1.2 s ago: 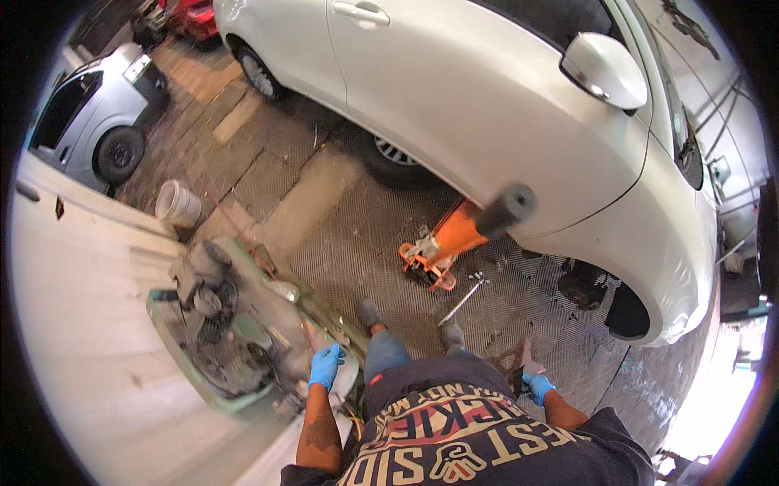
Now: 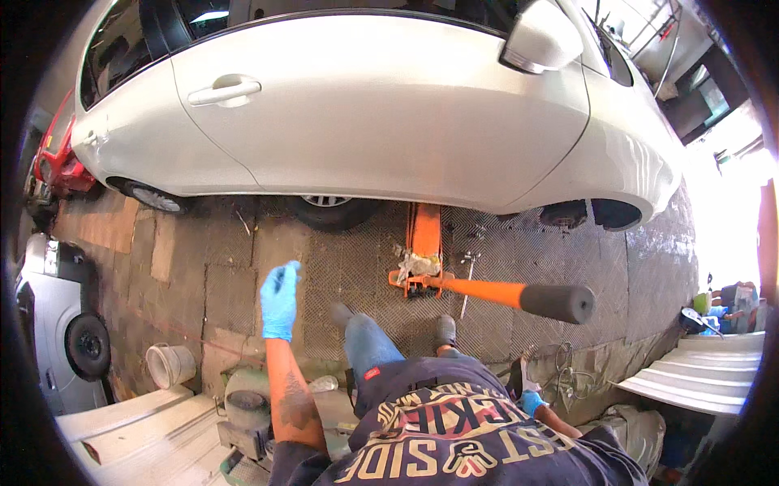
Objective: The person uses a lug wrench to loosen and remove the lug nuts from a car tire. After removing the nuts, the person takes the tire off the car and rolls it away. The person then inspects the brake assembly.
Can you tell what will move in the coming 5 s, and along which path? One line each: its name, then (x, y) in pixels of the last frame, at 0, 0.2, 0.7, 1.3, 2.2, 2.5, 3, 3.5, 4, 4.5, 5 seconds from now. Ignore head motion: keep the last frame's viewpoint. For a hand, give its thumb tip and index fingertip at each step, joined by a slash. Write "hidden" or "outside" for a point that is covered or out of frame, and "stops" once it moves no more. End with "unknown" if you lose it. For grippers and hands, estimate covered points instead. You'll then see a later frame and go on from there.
red metal jack stand: (519, 383) (493, 387) (442, 408) (493, 427) (532, 436) (589, 379) (583, 302) (524, 257) (472, 240) (469, 226) (467, 219)
left hand: (289, 266)/(294, 264) (232, 203)/(238, 198) (311, 213)/(307, 217) (350, 292)/(342, 303) (515, 278)/(503, 286) (505, 266)/(499, 278) (469, 390)/(465, 400) (506, 327)/(506, 334) (528, 305)/(528, 310) stops
right hand: (515, 385)/(511, 387) (498, 395)/(496, 398) (468, 418)/(461, 422) (493, 434)/(488, 435) (548, 435)/(541, 435) (599, 386)/(595, 388) (587, 315)/(586, 314) (532, 260)/(534, 262) (486, 220)/(480, 222) (490, 207)/(484, 203) (479, 216)/(475, 214)

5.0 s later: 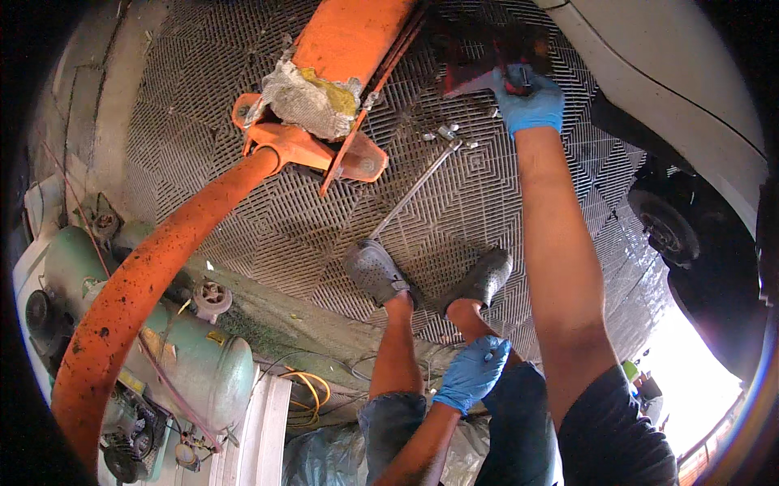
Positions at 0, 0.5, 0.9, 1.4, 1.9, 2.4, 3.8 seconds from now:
red metal jack stand: (493, 61) (490, 66) (489, 65) (496, 69) (510, 88) (510, 88) hidden
left hand: (502, 347)/(497, 349) (487, 334)/(481, 336) (492, 329)/(491, 332) (425, 298)/(425, 296) (485, 233)/(474, 242) (381, 463)/(392, 458) (658, 339)/(657, 331)
right hand: (527, 72)/(519, 62) (498, 131)/(505, 120) (510, 57)/(516, 58) (502, 89)/(532, 74) (509, 150)/(517, 139) (513, 364)/(511, 350) (499, 437)/(510, 432)

